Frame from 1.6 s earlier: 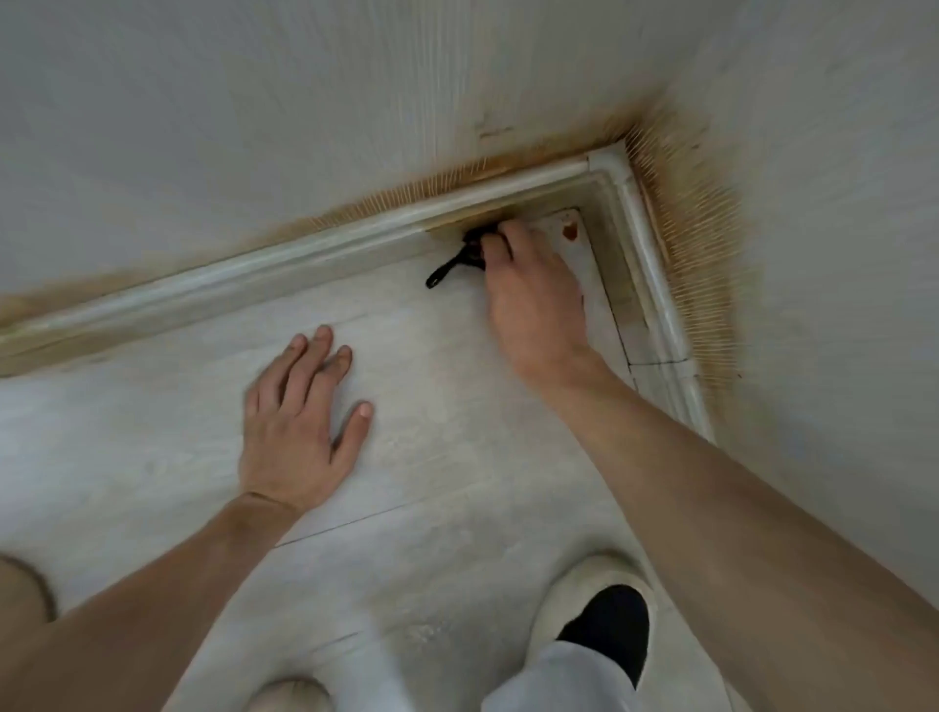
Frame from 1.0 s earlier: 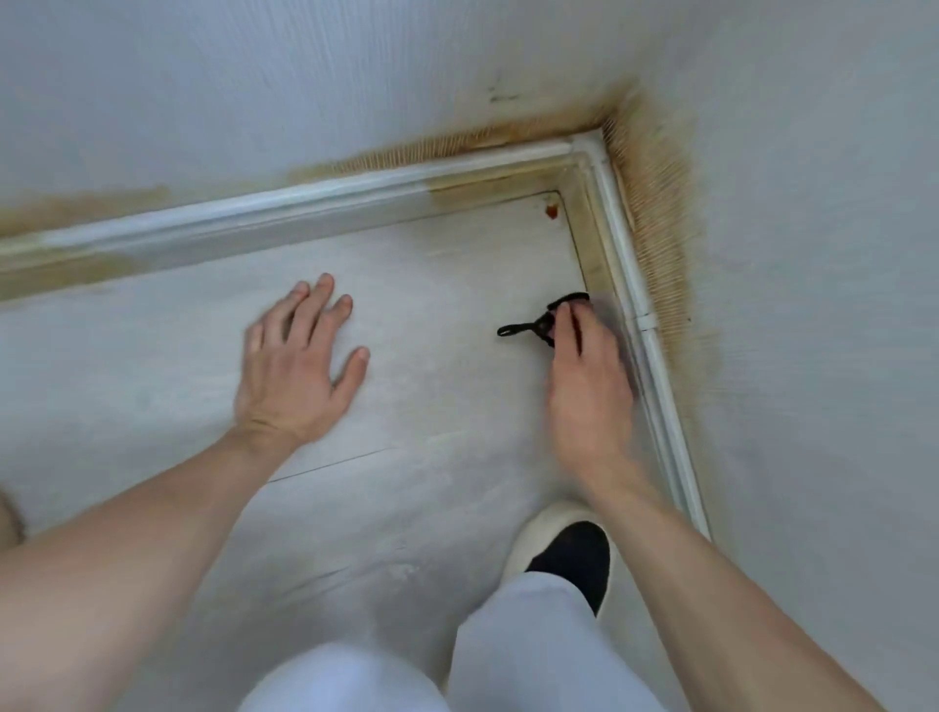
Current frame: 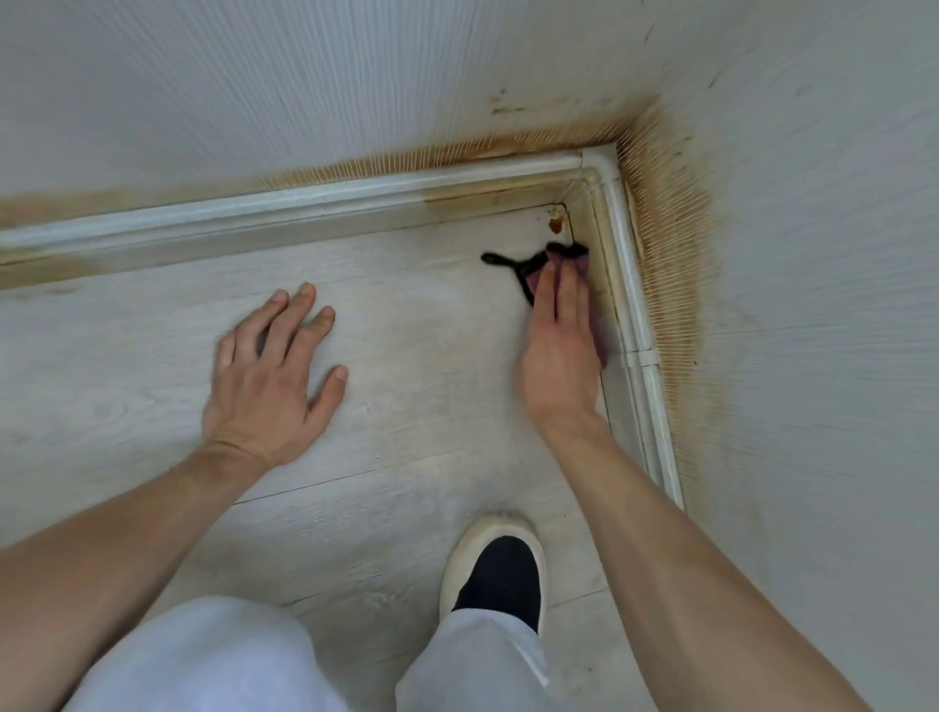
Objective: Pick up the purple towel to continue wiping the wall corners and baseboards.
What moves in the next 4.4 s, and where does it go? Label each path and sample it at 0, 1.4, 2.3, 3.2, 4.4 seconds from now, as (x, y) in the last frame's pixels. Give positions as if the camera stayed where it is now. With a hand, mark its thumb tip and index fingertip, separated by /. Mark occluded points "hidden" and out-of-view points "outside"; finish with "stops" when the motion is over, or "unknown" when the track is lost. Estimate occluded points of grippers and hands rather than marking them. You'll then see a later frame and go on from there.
purple towel with black trim: (549, 273) (543, 233) (401, 243) (418, 227) (513, 194)
right hand: (556, 336)/(562, 269) (551, 289)/(555, 223) (429, 247)/(443, 210) (443, 250)/(454, 215) (533, 192)/(560, 170)

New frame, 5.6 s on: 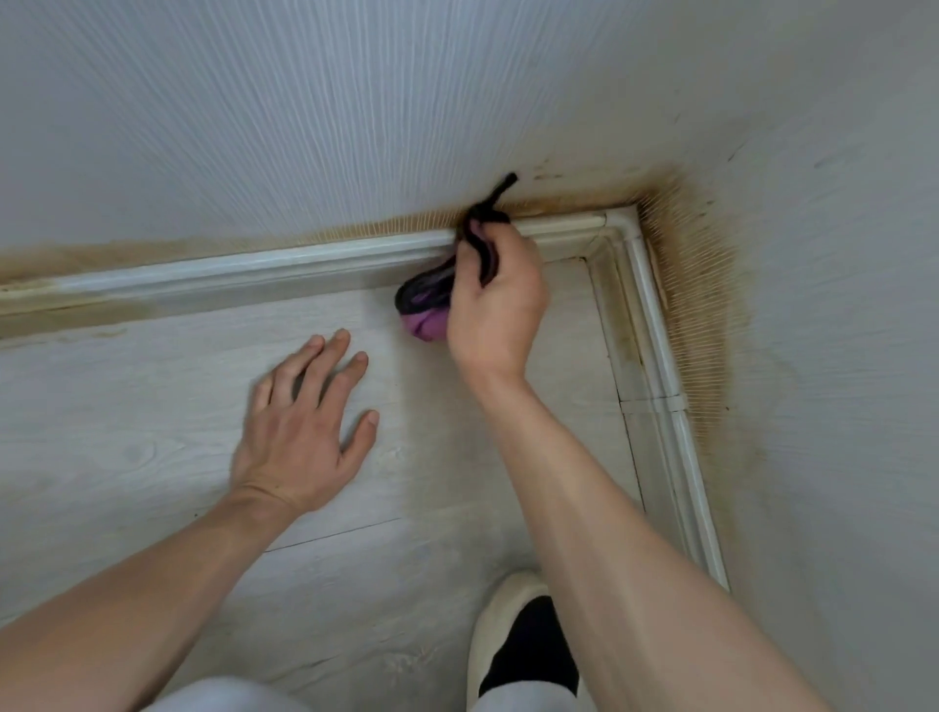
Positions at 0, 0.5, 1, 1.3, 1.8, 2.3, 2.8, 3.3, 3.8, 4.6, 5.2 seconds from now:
purple towel with black trim: (445, 285) (500, 359) (648, 404) (640, 373) (605, 277) (620, 330) (581, 260) (602, 265) (572, 360) (523, 299) (555, 298)
right hand: (471, 251)/(471, 230) (491, 345)/(503, 300) (665, 470)/(643, 446) (660, 433)/(644, 421) (638, 326)/(621, 324) (654, 391)/(635, 390) (621, 292)/(612, 301) (623, 308)/(616, 305) (580, 373)/(599, 336) (538, 298)/(550, 269) (565, 306)/(583, 266)

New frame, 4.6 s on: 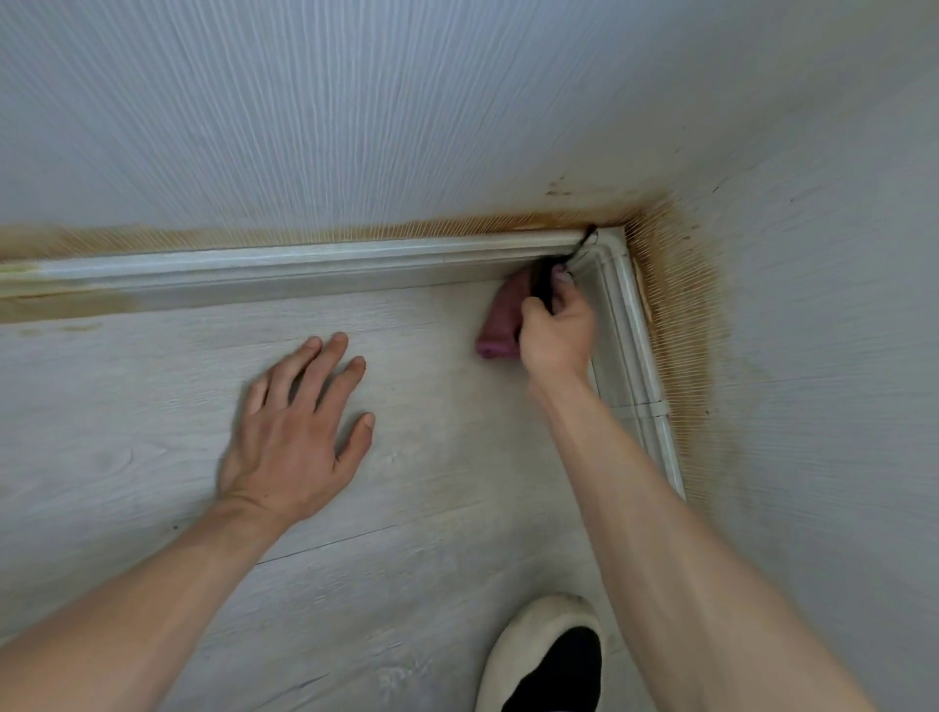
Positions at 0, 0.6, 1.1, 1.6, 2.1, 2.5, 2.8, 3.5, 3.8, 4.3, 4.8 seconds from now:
purple towel with black trim: (518, 308) (550, 308) (486, 301) (498, 290) (548, 285) (409, 311) (485, 279) (506, 303) (508, 301) (531, 287) (548, 289)
right hand: (534, 307)/(544, 281) (560, 316)/(576, 279) (515, 341)/(492, 308) (520, 317)/(504, 290) (553, 305)/(547, 273) (425, 296)/(421, 270) (507, 284)/(517, 259) (526, 295)/(537, 272) (514, 302)/(535, 280) (549, 282)/(571, 269) (572, 286)/(583, 266)

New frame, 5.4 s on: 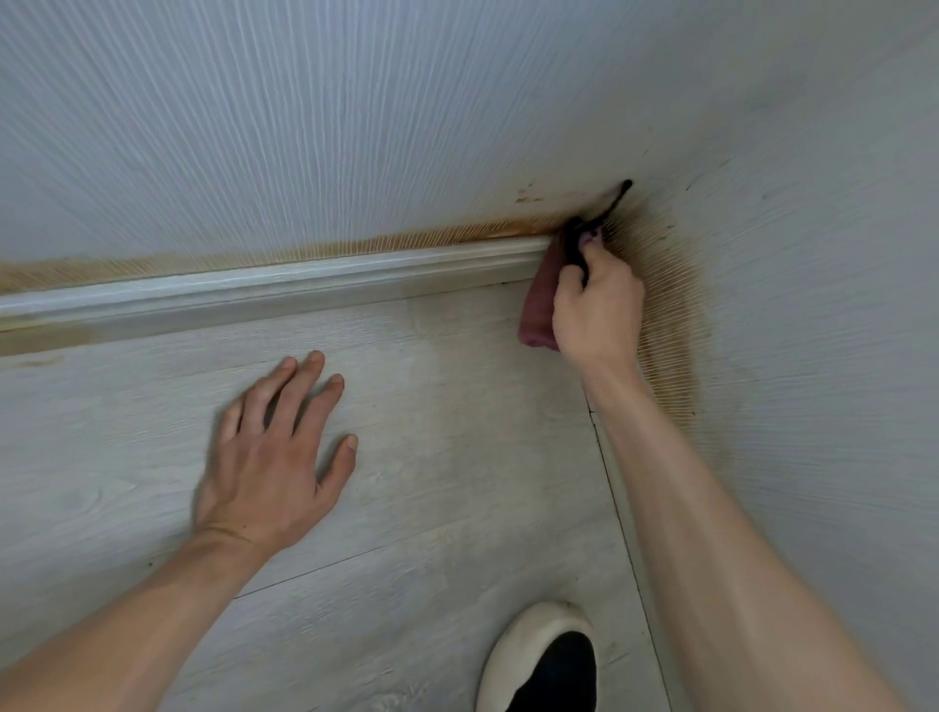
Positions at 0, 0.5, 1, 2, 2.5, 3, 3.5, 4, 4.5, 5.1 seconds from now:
purple towel with black trim: (552, 286) (562, 269) (589, 266) (543, 289) (521, 301) (549, 282) (528, 288) (547, 336) (481, 295) (543, 314)
right hand: (590, 268)/(591, 240) (595, 262)/(601, 234) (621, 252)/(621, 220) (557, 267)/(551, 263) (545, 281)/(553, 273) (558, 300)/(556, 282) (546, 308)/(542, 300) (569, 373)/(562, 327) (494, 313)/(492, 299) (572, 303)/(577, 282)

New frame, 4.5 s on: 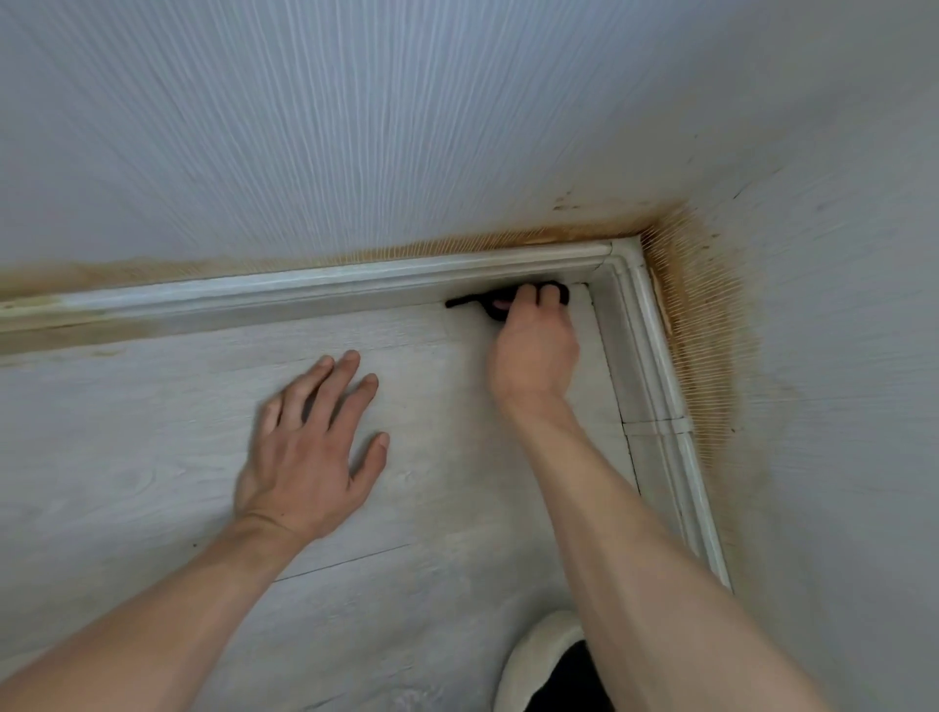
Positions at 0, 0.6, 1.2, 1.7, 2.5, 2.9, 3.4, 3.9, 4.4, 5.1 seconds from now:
purple towel with black trim: (514, 301) (576, 322) (477, 319) (514, 293) (442, 320) (421, 337) (562, 302) (584, 329) (575, 305) (590, 408)
right hand: (526, 320)/(524, 305) (606, 312)/(612, 291) (490, 271)/(480, 291) (543, 254)/(528, 262) (468, 277)/(455, 296) (449, 313)/(436, 314) (570, 279)/(554, 283) (593, 314)/(585, 294) (616, 332)/(613, 322) (607, 415)/(594, 413)

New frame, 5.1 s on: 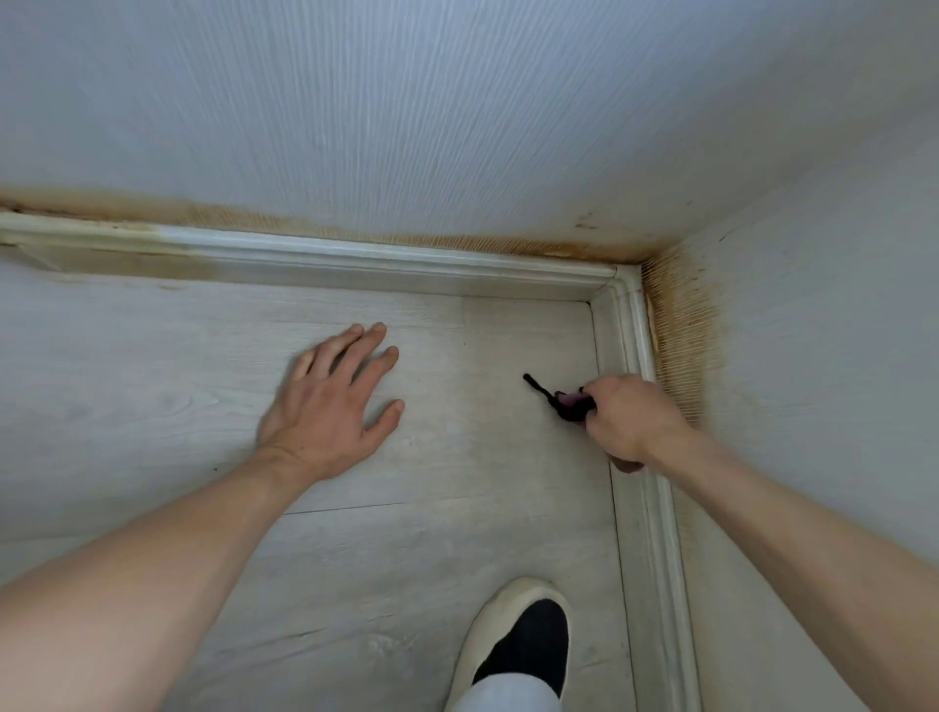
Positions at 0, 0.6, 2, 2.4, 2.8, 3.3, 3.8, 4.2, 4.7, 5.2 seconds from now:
purple towel with black trim: (581, 407) hidden hidden hidden hidden hidden outside hidden outside outside
left hand: (396, 401)/(385, 352) (554, 162)/(674, 170) unknown

